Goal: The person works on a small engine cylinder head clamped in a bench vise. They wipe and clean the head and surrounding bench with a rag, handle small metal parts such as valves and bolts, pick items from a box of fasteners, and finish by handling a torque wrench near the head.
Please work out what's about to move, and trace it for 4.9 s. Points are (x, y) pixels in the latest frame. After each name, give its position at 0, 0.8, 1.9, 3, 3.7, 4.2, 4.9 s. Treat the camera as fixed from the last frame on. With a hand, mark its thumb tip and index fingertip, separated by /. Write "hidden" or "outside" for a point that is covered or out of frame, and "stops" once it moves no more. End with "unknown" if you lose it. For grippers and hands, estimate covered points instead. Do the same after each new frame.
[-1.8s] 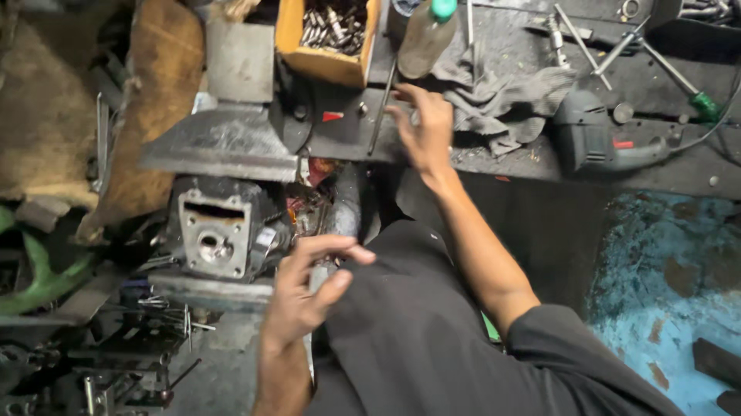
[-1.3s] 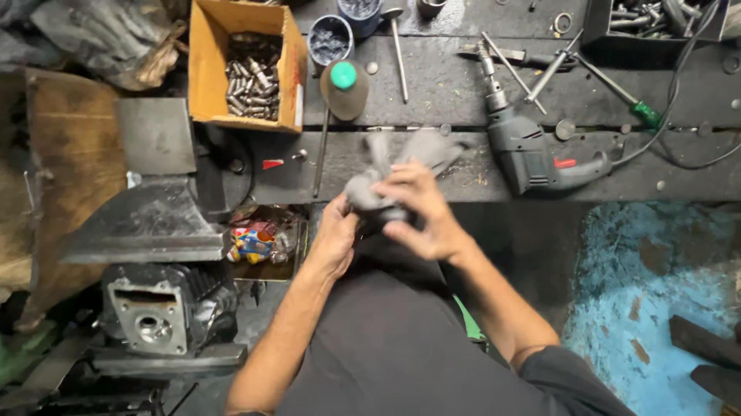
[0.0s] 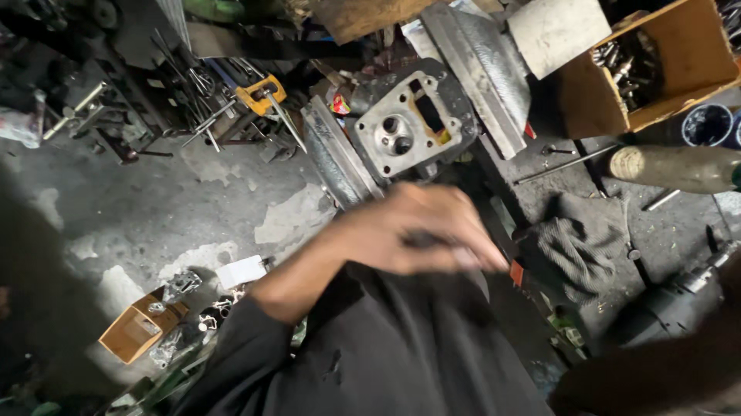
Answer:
grey rag: (575, 243) (575, 243) (575, 243) (568, 232) (459, 334) (542, 329) (681, 284)
T-handle valve seat cutter: hidden (438, 171) (415, 164) (453, 258) (449, 367) (476, 323) (587, 311)
left hand: (471, 263)/(492, 260) (345, 101)/(345, 87) (341, 106)/(339, 95) (431, 263)/(445, 234) (442, 348)/(461, 342) (475, 309)/(482, 310) (561, 271)/(552, 277)
right hand: (691, 253)/(738, 239) (472, 195)/(430, 168) (407, 187)/(409, 189) (560, 266)/(612, 221) (449, 351)/(466, 318) (517, 347)/(520, 331) (582, 311)/(570, 302)

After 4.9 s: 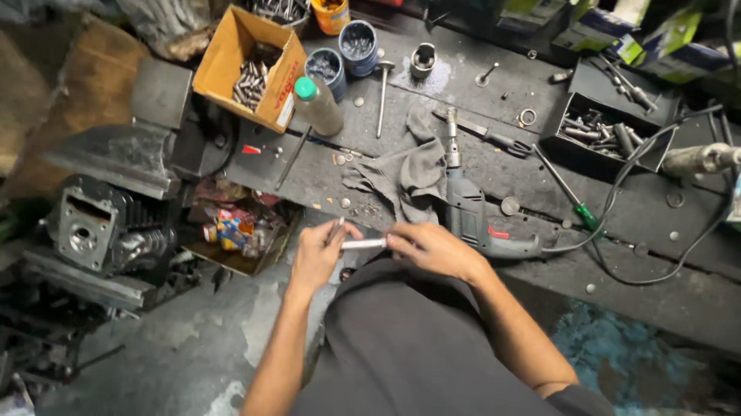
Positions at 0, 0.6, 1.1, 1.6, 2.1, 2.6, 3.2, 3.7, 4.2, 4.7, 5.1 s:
grey rag: (405, 173) (405, 173) (405, 173) (405, 173) (405, 173) (405, 173) (410, 182) (409, 171) (414, 169) (415, 168) (423, 185)
T-handle valve seat cutter: (365, 244) (395, 147) (390, 138) stops
small engine valve: (278, 150) (278, 150) (278, 150) (296, 164) (357, 208) (469, 186) (411, 172) (417, 178) (467, 216) (385, 220) (388, 194)
left hand: (347, 225)/(357, 233) (375, 152)/(396, 149) (344, 167)/(334, 152) (291, 162)/(284, 158) (343, 198)/(336, 197) (427, 206)/(423, 186) (402, 195)/(402, 184) (412, 179)/(396, 176) (417, 190)/(415, 158) (378, 215)/(380, 208) (388, 199)/(380, 199)
right hand: (390, 242)/(391, 239) (460, 191)/(459, 180) (437, 198)/(430, 193) (387, 219)/(375, 207) (397, 231)/(389, 221) (467, 195)/(462, 195) (428, 195)/(421, 197) (430, 205)/(434, 206) (495, 239)/(493, 243) (415, 233)/(400, 222) (444, 166)/(453, 164)

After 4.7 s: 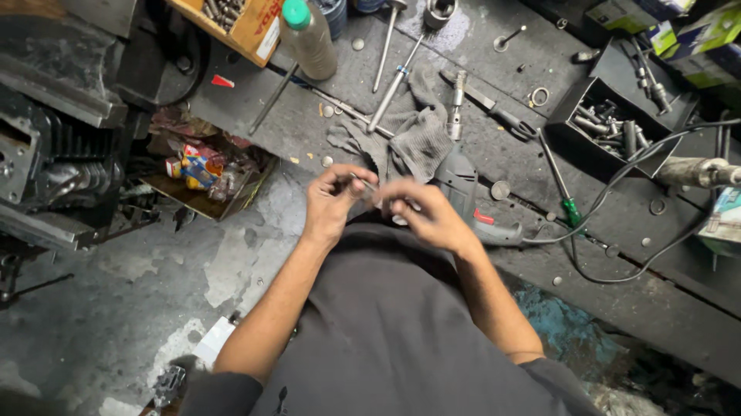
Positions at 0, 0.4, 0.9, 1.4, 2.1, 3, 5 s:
grey rag: (411, 136) (417, 155) (414, 135) (411, 129) (403, 145) stops
small engine valve: (370, 188) (378, 161) (425, 164) (430, 163) (392, 184) (333, 233) (293, 225)
small grimy oil bottle with nozzle: (697, 172) (697, 172) (697, 172) (697, 172) (697, 172) (697, 172) (684, 9)
left hand: (363, 181)/(365, 174) (377, 166)/(369, 165) (420, 184)/(422, 188) (424, 204)/(426, 204) (385, 199)/(394, 181) (332, 236)/(336, 233) (294, 221)/(296, 219)
right hand: (399, 207)/(386, 193) (442, 139)/(451, 137) (445, 162)/(434, 161) (442, 163)/(435, 164) (399, 192)/(392, 185) (443, 171)/(442, 152) (653, 33)/outside

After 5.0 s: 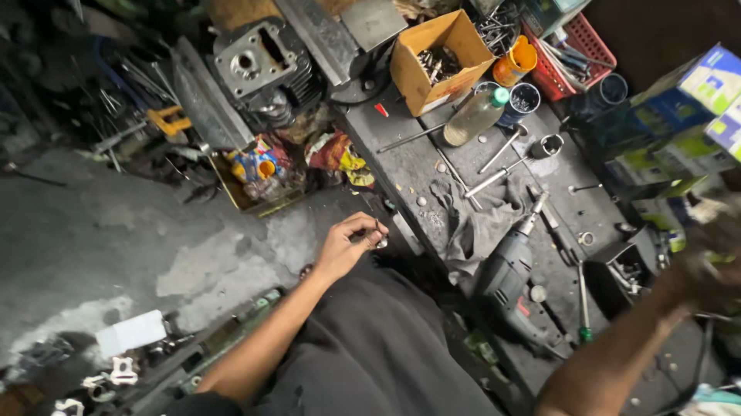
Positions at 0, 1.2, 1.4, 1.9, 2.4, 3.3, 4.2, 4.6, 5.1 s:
small engine valve: (380, 236) (238, 254) (238, 248) (221, 186) (210, 137) (242, 177) (240, 168) (240, 167) (232, 167)
small grimy oil bottle with nozzle: (712, 225) (339, 28) outside (508, 156) (500, 164) (459, 148) stops
left hand: (380, 234)/(381, 233) (235, 254)/(237, 245) (236, 246)/(237, 238) (222, 194)/(224, 192) (212, 137)/(212, 134) (242, 174)/(245, 170) (239, 164)/(242, 159) (241, 163)/(242, 159) (232, 163)/(234, 159)
right hand: (684, 234)/outside (347, 52)/(289, 42) (389, 35)/outside (489, 159)/(544, 140) (496, 170)/(537, 174) (294, 94)/(292, 69) (274, 137)/(265, 97) (285, 127)/(270, 90) (281, 151)/(261, 111)

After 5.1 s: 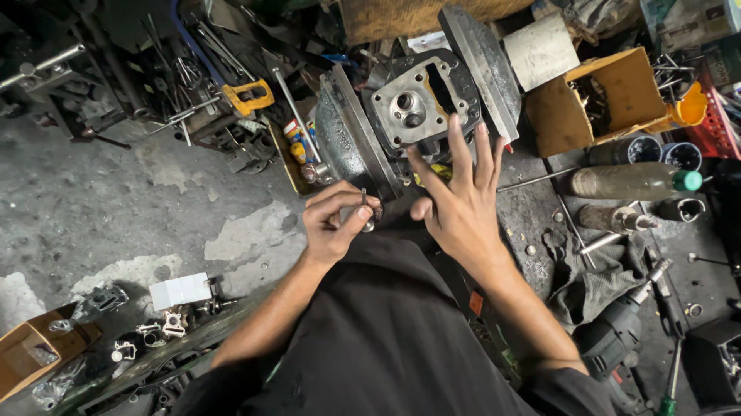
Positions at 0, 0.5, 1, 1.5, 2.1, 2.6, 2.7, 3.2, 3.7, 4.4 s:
left hand: (367, 205)/(369, 201) (369, 206)/(371, 202) (373, 205)/(376, 200) (377, 206)/(382, 199) (379, 202)/(384, 195) (374, 206)/(379, 199) (373, 205)/(378, 198) (375, 203)/(380, 196) stops
right hand: (419, 197)/(410, 155) (455, 160)/(425, 135) (415, 198)/(417, 159) (424, 177)/(408, 145) (425, 179)/(409, 145) (422, 178)/(409, 145) (420, 181)/(407, 148) (408, 185)/(408, 142) (429, 178)/(412, 139) (403, 175)/(411, 127)

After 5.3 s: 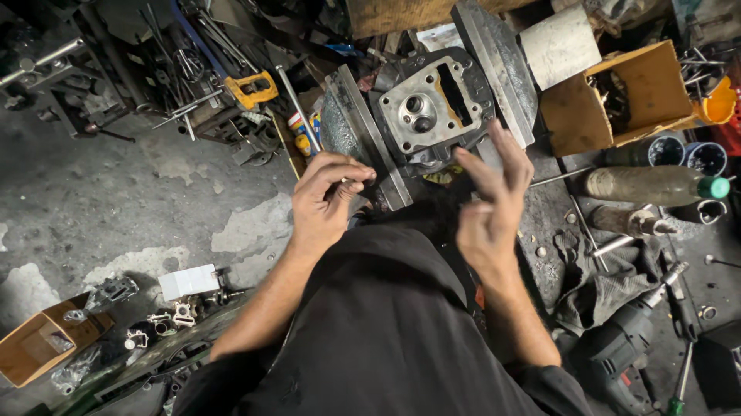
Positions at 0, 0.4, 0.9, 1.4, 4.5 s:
small engine valve: (351, 183) (433, 213) (436, 214) (443, 214) (433, 301)
left hand: (362, 179)/(363, 176) (417, 217)/(412, 218) (437, 208)/(443, 215) (444, 209)/(443, 209) (441, 310)/(427, 312)
right hand: (468, 199)/(455, 152) (532, 197)/(480, 160) (530, 254)/(466, 188) (487, 277)/(461, 193) (424, 183)/(425, 138)

